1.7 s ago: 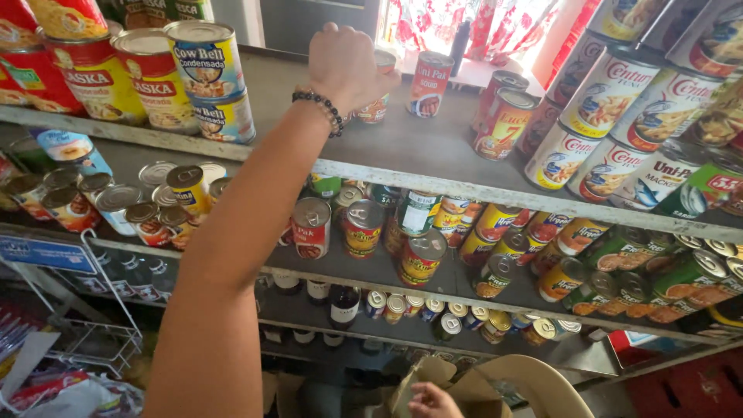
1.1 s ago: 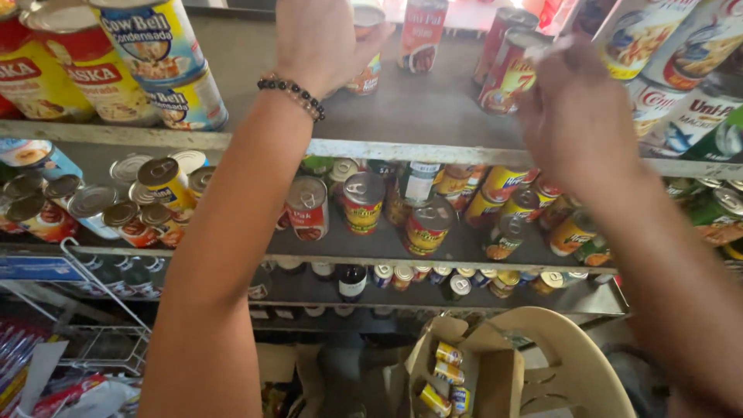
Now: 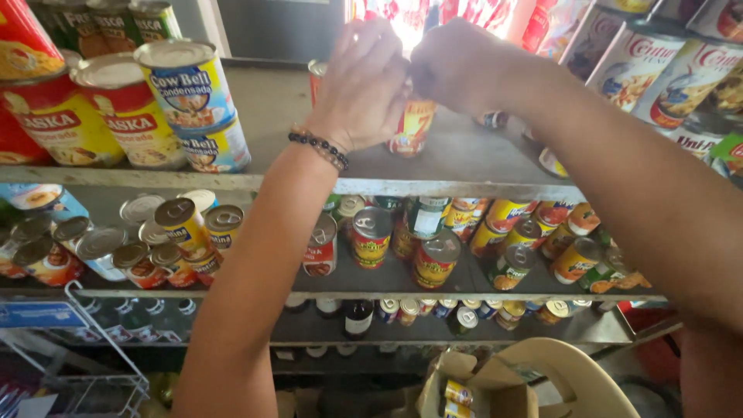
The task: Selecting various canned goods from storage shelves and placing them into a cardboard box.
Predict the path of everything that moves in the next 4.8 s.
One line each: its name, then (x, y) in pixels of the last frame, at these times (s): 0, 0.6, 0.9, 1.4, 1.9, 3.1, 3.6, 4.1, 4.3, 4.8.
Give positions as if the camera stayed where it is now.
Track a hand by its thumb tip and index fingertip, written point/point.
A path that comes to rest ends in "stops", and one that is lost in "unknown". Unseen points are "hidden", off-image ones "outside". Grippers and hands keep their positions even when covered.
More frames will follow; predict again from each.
Lucky 7 can: (412, 125) (412, 120) (411, 122) (410, 122) (408, 123) (432, 125) stops
red Uni-Pak squid can: hidden (437, 73) (463, 109) (507, 118) (505, 119) (539, 125) (571, 121) (603, 122) (534, 131) (315, 136)
left hand: (401, 90)/(398, 75) (407, 104)/(416, 82) (405, 105)/(405, 92) (403, 100)/(407, 89) (403, 104)/(403, 90) (557, 107)/(540, 46) (564, 122)/(550, 71) (567, 94)/(565, 27) (485, 86)/(492, 7) (323, 92)/(301, 35)
right hand: (423, 88)/(434, 81) (430, 74)/(424, 49) (472, 101)/(459, 67) (528, 114)/(510, 84) (527, 114)/(511, 78) (472, 217)/(514, 181) (489, 216)/(525, 180) (488, 223)/(521, 186) (487, 224)/(520, 189) (488, 229)/(525, 193)

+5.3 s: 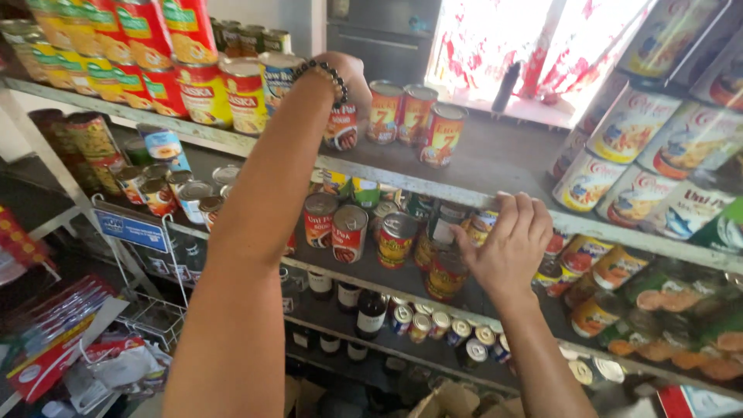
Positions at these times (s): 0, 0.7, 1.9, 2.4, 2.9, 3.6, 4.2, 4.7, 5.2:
Lucky 7 can: (442, 135) (451, 131) (558, 169) (549, 171) stops
Lucky 7 can: (416, 114) (416, 114) (416, 114) (416, 114) (426, 115) (517, 145) (546, 139) stops
left hand: (356, 126)/(344, 100) (458, 127)/(444, 88) (565, 164)/(531, 130) (447, 76)/(433, 52) (439, 113)/(418, 91) (504, 153)/(513, 133) (524, 159)/(540, 148) (523, 159)/(540, 144) (510, 158)/(514, 125)
right hand: (458, 227)/(504, 195) (466, 264)/(497, 229) (537, 240)/(587, 206) (535, 239)/(577, 210) (531, 239)/(574, 210) (540, 242)/(581, 210) stops

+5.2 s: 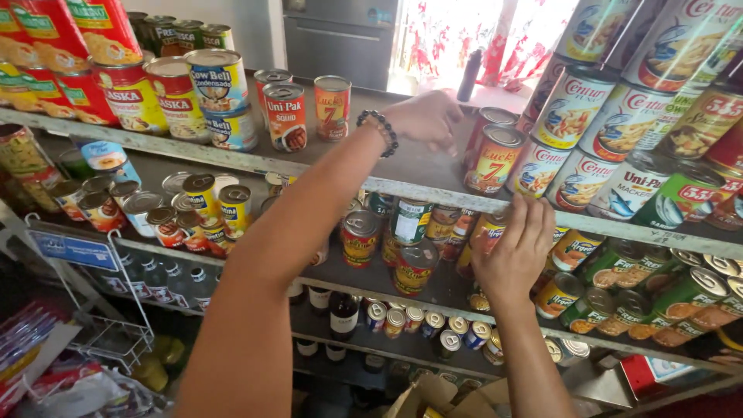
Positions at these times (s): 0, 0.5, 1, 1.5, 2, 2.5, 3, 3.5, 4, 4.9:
Lucky 7 can: (332, 108) (332, 108) (332, 108) (317, 114) (435, 105) (470, 111) (486, 101) (497, 99) (494, 99) (494, 106)
left hand: (455, 146)/(458, 113) (474, 177)/(481, 158) (400, 93)/(399, 75) (329, 107)/(319, 76) (444, 101)/(437, 87) (458, 124)/(474, 110) (457, 118)/(473, 117) (500, 79)/(504, 99) (485, 85)/(490, 97) (471, 73)/(457, 74)
right hand: (486, 229)/(519, 195) (484, 227)/(519, 190) (482, 231)/(516, 194) (464, 230)/(510, 193) (473, 233)/(513, 192) (484, 230)/(521, 191) (484, 231)/(520, 191) (486, 234)/(521, 191) (484, 228)/(521, 189) (497, 243)/(525, 198)

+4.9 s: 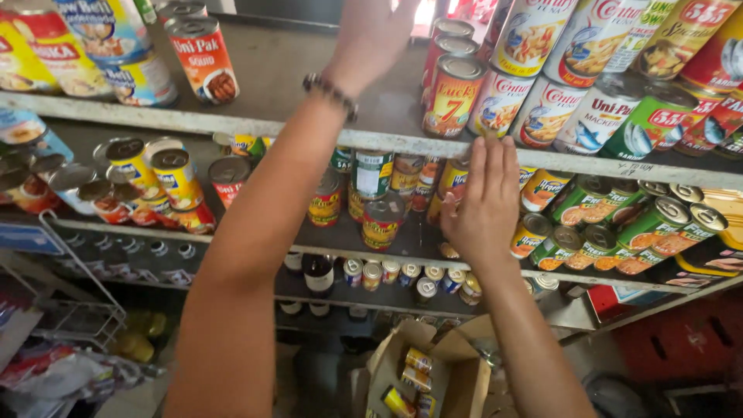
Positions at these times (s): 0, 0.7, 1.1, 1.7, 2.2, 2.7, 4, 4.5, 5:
Lucky 7 can: (390, 272) (390, 272) (390, 272) (390, 272) (390, 272) (390, 272) (390, 272) (388, 279) (393, 292)
left hand: outside outside/(392, 407) outside outside outside outside (364, 284)/(368, 271) (371, 288)/(369, 282) (377, 293)/(370, 289)
right hand: (455, 192)/(482, 139) outside/(438, 412) outside outside outside outside (392, 284)/(397, 264) (388, 285)/(390, 280) (390, 294)/(401, 285)

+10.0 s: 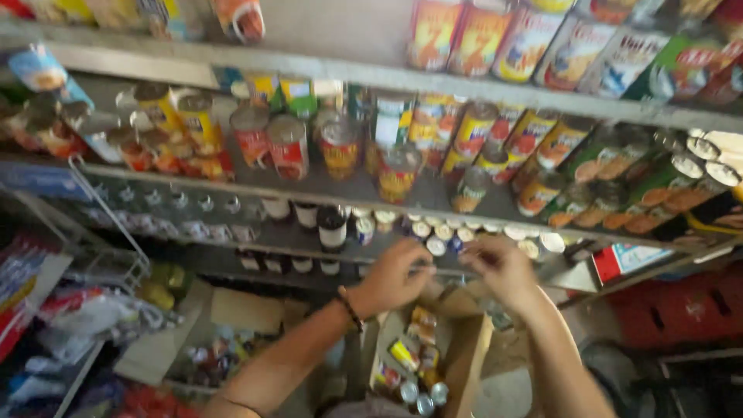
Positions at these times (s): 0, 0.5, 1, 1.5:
left hand: (430, 271)/(425, 264) (422, 329)/(425, 328) (399, 281)/(401, 276) (397, 244)/(397, 238)
right hand: (465, 261)/(466, 252) (432, 323)/(430, 312) (406, 274)/(406, 269) (404, 238)/(402, 233)

